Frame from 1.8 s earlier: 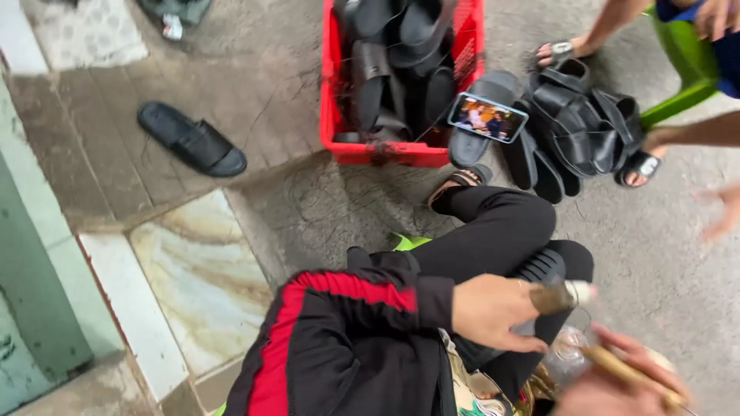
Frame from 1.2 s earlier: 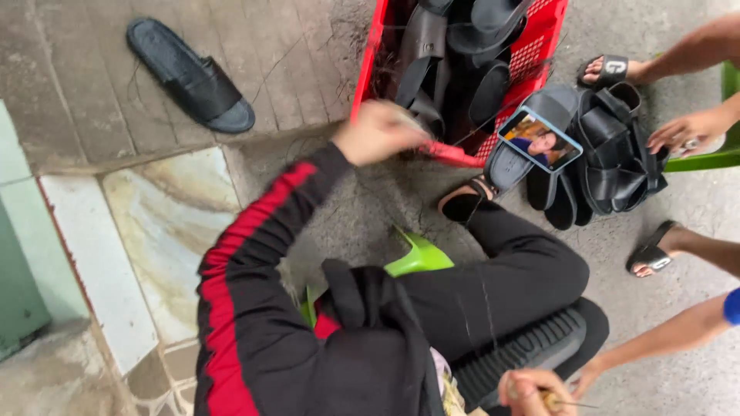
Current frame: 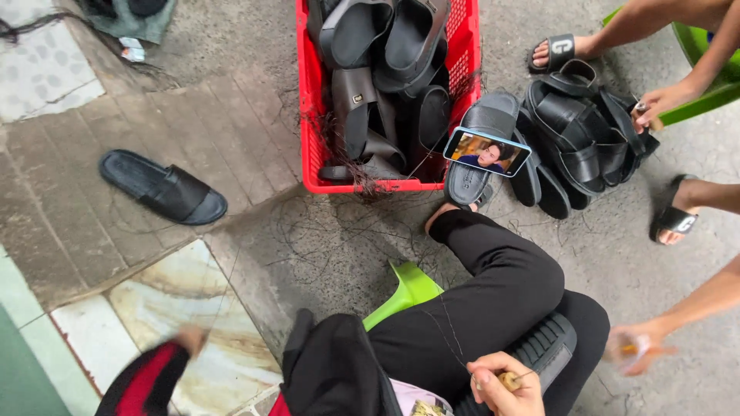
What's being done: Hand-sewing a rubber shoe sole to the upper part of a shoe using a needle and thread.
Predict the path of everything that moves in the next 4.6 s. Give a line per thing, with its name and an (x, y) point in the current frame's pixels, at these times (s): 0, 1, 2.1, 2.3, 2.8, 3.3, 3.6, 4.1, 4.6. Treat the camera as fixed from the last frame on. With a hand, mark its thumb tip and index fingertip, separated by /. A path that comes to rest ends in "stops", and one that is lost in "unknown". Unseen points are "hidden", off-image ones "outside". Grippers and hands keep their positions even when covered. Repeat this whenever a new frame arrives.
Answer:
black slide sandal with ridged sole and brown strap: (530, 361) (530, 361) (465, 340) (499, 333) (512, 351) (504, 343) (510, 356) stops
wooden-handled sewing awl: (510, 380) outside outside outside outside outside outside outside outside
length of black sewing thread: (449, 324) outside outside outside (481, 358) (457, 349) (470, 350) (474, 355) (467, 348)
left hand: (211, 238)/(203, 234) outside (507, 340)/(503, 354) (523, 368)/(529, 341) outside/(542, 367) outside/(516, 378) outside/(515, 393) outside/(522, 392) outside/(516, 392)
right hand: (477, 370)/(469, 369) outside outside outside/(554, 403) outside/(546, 394) outside/(512, 386) outside outside outside

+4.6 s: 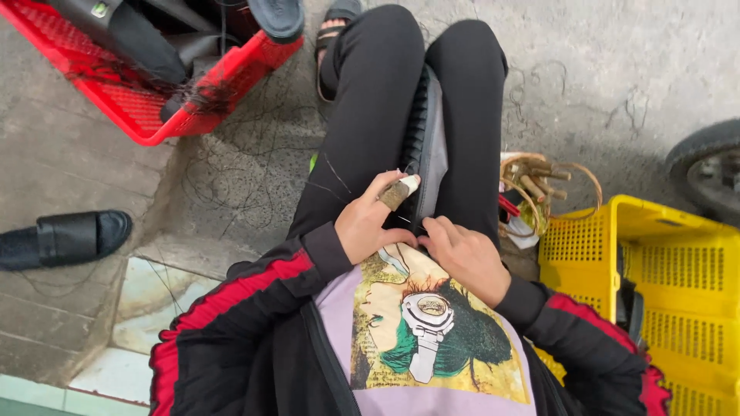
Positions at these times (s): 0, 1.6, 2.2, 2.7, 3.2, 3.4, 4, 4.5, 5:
wooden-handled sewing awl: (439, 236) hidden (485, 247) (507, 249) (492, 246) (486, 244) (468, 240) (462, 244) (461, 237)
length of black sewing thread: (338, 179) (380, 213) (363, 220) (443, 261) (481, 245) (480, 239) (478, 223) (476, 213) (479, 211)
left hand: (422, 241)/(413, 184) (337, 192)/(328, 185) (257, 255)/(242, 255) outside/(120, 354) (27, 269)/outside (303, 257)/(297, 203) (433, 246)/(420, 182) (425, 244)/(417, 178) (423, 242)/(416, 180)

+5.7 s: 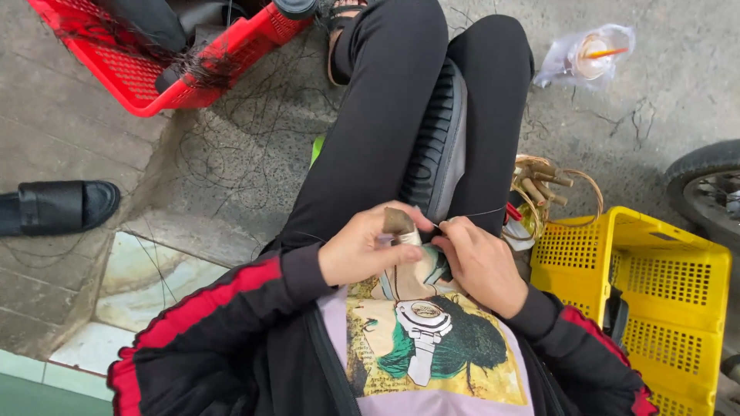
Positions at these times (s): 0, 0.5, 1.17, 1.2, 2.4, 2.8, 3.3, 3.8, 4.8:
black slide sandal with ridged sole and brown strap: (437, 144) (447, 147) (458, 174) (458, 174) (436, 179) (445, 176) (430, 161) (430, 161) (437, 150)
wooden-handled sewing awl: (451, 236) (478, 250) (488, 267) (489, 269) hidden (483, 286) (497, 274) (498, 264) (476, 235)
length of black sewing thread: (476, 214) (477, 216) (436, 255) (438, 255) hidden hidden hidden (413, 215) (359, 157)
left hand: (425, 254)/(420, 240) (437, 232)/(426, 211) (442, 268)/(436, 260) (442, 271)/(434, 262) (460, 173)/(495, 140) (469, 233)/(479, 164) (420, 219)/(416, 208) (424, 142)/(440, 181) (432, 236)/(432, 178)
right hand: (441, 238)/(441, 225) (474, 250)/(449, 226) (460, 263)/(460, 268) (461, 267)/(459, 271) outside (471, 277)/(458, 264) (486, 275)/(468, 268) (479, 261)/(463, 251) (467, 245)/(450, 218)

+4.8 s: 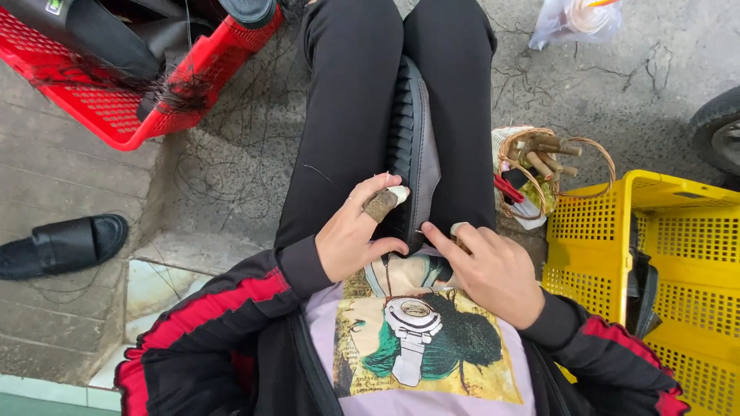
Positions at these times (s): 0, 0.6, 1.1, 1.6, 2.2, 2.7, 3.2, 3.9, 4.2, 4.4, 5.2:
wooden-handled sewing awl: (458, 243) (433, 238) (429, 232) (434, 238) (450, 250) (470, 238) (451, 235) (431, 225) (438, 230) (456, 229) (470, 229)
length of black sewing thread: (324, 178) (302, 221) (302, 218) (293, 236) (314, 233) (409, 238) (388, 185) (305, 200) (303, 230) (300, 228) (317, 213)
left hand: (411, 249)/(403, 189) (399, 262)/(393, 249) (411, 246)/(393, 187) (387, 233)/(387, 212) (414, 265)/(402, 266) (409, 255)/(369, 244) (370, 92)/(383, 124) (409, 238)/(397, 185) (397, 234)/(404, 220) (401, 237)/(396, 206) (426, 245)/(412, 244)
right hand: (450, 253)/(428, 228) (426, 248)/(421, 229) (425, 237)/(412, 220) (418, 247)/(421, 226) (456, 255)/(440, 242) (455, 256)/(454, 206) (433, 241)/(427, 213) (430, 234)/(419, 219) (424, 235)/(426, 216) (446, 240)/(424, 220) (477, 238)/(466, 227)

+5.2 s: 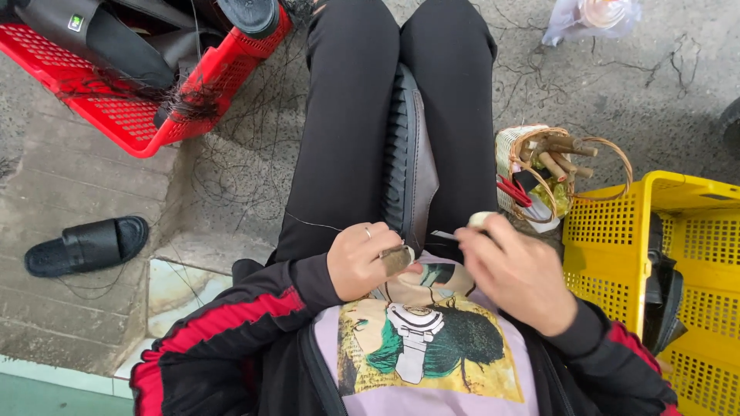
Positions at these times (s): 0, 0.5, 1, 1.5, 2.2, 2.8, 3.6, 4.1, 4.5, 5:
wooden-handled sewing awl: (465, 239) (479, 236) (703, 188) (473, 260) (456, 228) (432, 226) (466, 228) (440, 252) (463, 237) (454, 236)
length of black sewing thread: (312, 223) (319, 227) (455, 227) (477, 218) (318, 174) (300, 203) (320, 210) (321, 216) (418, 234) (382, 167)
left hand: (418, 256)/(404, 255) (424, 263)/(394, 268) (416, 282)/(393, 257) (389, 190)/(422, 203) (409, 235)/(400, 167) (394, 232)/(400, 223) (427, 242)/(406, 241) (400, 258)/(378, 268) (402, 259)/(380, 214) (354, 55)/(389, 97)
right hand: (471, 248)/(461, 237) (484, 246)/(471, 233) (694, 177)/(694, 168) (449, 258)/(440, 249) (453, 232)/(424, 215) (420, 232)/(420, 210) (476, 238)/(462, 226) (438, 253)/(428, 255) (436, 269)/(438, 224) (433, 231)/(421, 224)

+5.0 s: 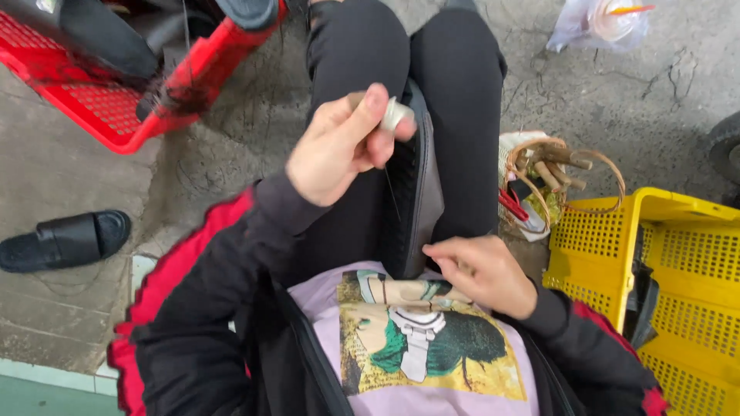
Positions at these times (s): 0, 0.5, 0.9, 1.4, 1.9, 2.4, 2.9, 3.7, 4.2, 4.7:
wooden-handled sewing awl: (460, 265) (457, 247) (434, 240) (453, 244) (453, 276) (458, 259) (464, 239) (443, 238) (517, 242) (662, 236)
length of black sewing thread: (393, 196) (317, 181) (317, 181) (399, 239) (316, 238) (309, 232) (373, 204) (310, 198) (452, 237) (482, 250)
left hand: (376, 90)/(408, 130) (408, 256)/(397, 190) (411, 257)/(403, 195) (393, 245)/(391, 229) (412, 279)/(414, 277) (409, 243)/(412, 254) (306, 135)/(317, 79) (414, 270)/(386, 253) (434, 254)/(422, 234) (428, 274)/(409, 251)
right hand: (439, 258)/(427, 250) (456, 256)/(425, 238) (429, 249)/(423, 234) (447, 260)/(424, 236) (455, 282)/(446, 278) (450, 275)/(440, 231) (460, 244)/(430, 226) (429, 247)/(428, 225) (505, 264)/(475, 233) (703, 229)/(691, 204)

